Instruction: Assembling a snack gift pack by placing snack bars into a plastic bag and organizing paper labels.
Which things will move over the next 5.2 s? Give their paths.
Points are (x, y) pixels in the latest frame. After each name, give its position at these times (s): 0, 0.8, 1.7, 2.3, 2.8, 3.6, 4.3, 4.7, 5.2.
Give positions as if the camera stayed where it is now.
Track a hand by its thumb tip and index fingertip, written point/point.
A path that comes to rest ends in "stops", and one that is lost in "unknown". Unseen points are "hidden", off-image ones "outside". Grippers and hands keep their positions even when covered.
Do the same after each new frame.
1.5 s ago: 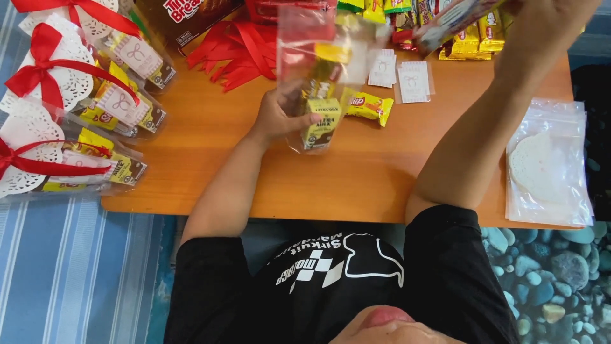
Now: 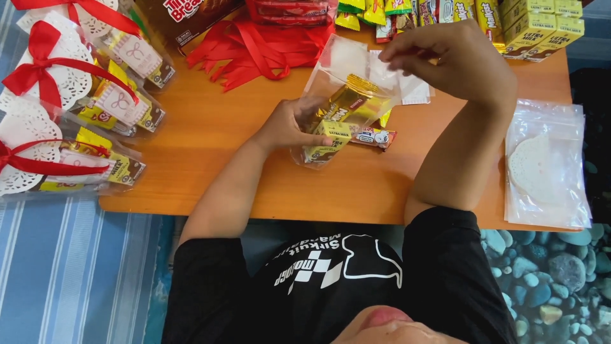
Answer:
clear plastic zip bag: (342, 103) (343, 112) (337, 95) (325, 86) (314, 76) (316, 69) (334, 32) (324, 26) (337, 28)
small yellow Ultra Milk carton: (327, 141) (330, 144) (329, 133) (325, 126) (320, 121) (318, 118) (326, 89) (309, 88) (325, 87)
gold Malkist cracker pack: (346, 105) (356, 105) outside outside (441, 17) (389, 108) stops
left hand: (329, 143)/(335, 103) (331, 151)/(340, 99) (326, 135)/(328, 101) (320, 125)/(319, 97) (315, 117)/(313, 86) (313, 113)/(313, 84) (309, 100)/(308, 77) (283, 85)/(290, 79) (311, 100)/(307, 77)
right hand: (395, 60)/(387, 55) (370, 94)/(368, 87) outside outside (437, 7)/outside outside outside outside outside

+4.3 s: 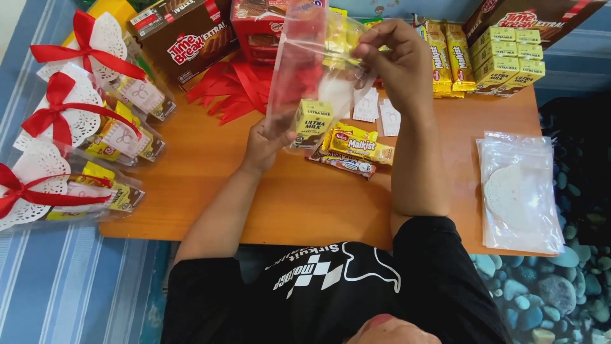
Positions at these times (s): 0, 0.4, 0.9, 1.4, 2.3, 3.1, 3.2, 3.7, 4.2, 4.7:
clear plastic zip bag: (315, 78) (304, 76) (316, 77) (317, 88) (316, 89) (323, 90) (324, 89) (309, 76) (297, 70) (290, 67)
small yellow Ultra Milk carton: (311, 124) (295, 125) (309, 124) (305, 127) (303, 125) (308, 129) (313, 131) (300, 121) (294, 117) (286, 115)
left hand: (296, 135)/(295, 114) (271, 123)/(277, 117) (297, 135)/(293, 115) (287, 131)/(285, 119) (288, 127)/(285, 115) (279, 126)/(298, 108) (294, 134)/(303, 105) (274, 124)/(284, 105) (267, 117)/(271, 97) (262, 114)/(266, 94)
right hand: (359, 48)/(365, 42) (349, 58)/(362, 49) (361, 49)/(372, 53) (370, 54)/(372, 51) (370, 51)/(378, 51) (368, 52)/(365, 53) (369, 48)/(365, 49) (415, 34)/(417, 17) (362, 145)/(365, 124) (364, 155)/(365, 132)

